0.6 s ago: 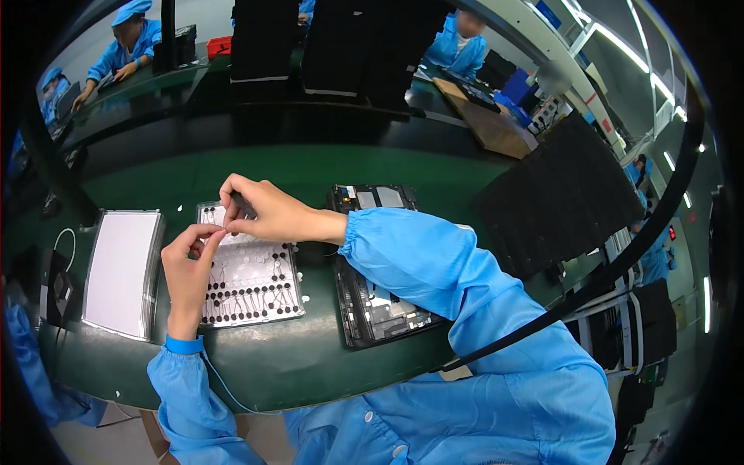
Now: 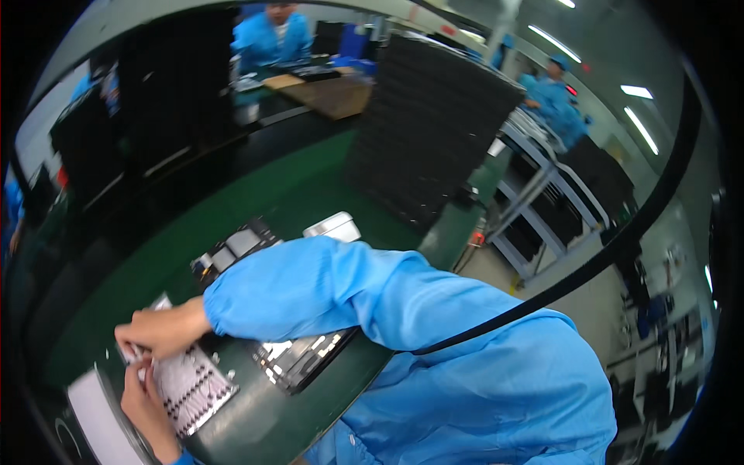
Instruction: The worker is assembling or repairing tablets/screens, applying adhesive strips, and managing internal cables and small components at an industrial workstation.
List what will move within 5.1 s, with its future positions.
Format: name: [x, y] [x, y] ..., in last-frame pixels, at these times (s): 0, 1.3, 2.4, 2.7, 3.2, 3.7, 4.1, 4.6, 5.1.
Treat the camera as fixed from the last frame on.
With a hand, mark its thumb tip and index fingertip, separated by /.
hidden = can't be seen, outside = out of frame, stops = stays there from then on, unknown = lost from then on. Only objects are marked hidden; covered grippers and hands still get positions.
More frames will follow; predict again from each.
black tweezers: hidden [120, 312] [260, 208] [249, 218] [250, 214] [247, 218] [272, 207] [295, 187] [160, 173]
open tablet assembly with ribbon cables: [273, 312] [273, 312] [273, 312] [273, 312] [273, 312] [273, 312] [273, 312] [231, 266] [139, 226]
small round black wired component: [149, 359] [130, 341] [237, 227] [234, 232] [242, 231] [232, 235] hidden hidden hidden
left hand: [147, 372]/[144, 365] [129, 360]/[123, 346] [239, 228]/[231, 228] [231, 229]/[225, 231] [250, 240]/[241, 242] [232, 244]/[223, 243] [218, 258]/[198, 238] [225, 344]/[197, 312] [285, 323]/[238, 303]
right hand: [153, 364]/[134, 352] [118, 345]/[113, 316] [247, 217]/[246, 206] [240, 237]/[241, 211] [240, 225]/[241, 209] [237, 235]/[234, 212] [263, 208]/[270, 199] [277, 210]/[273, 190] [161, 182]/[163, 180]

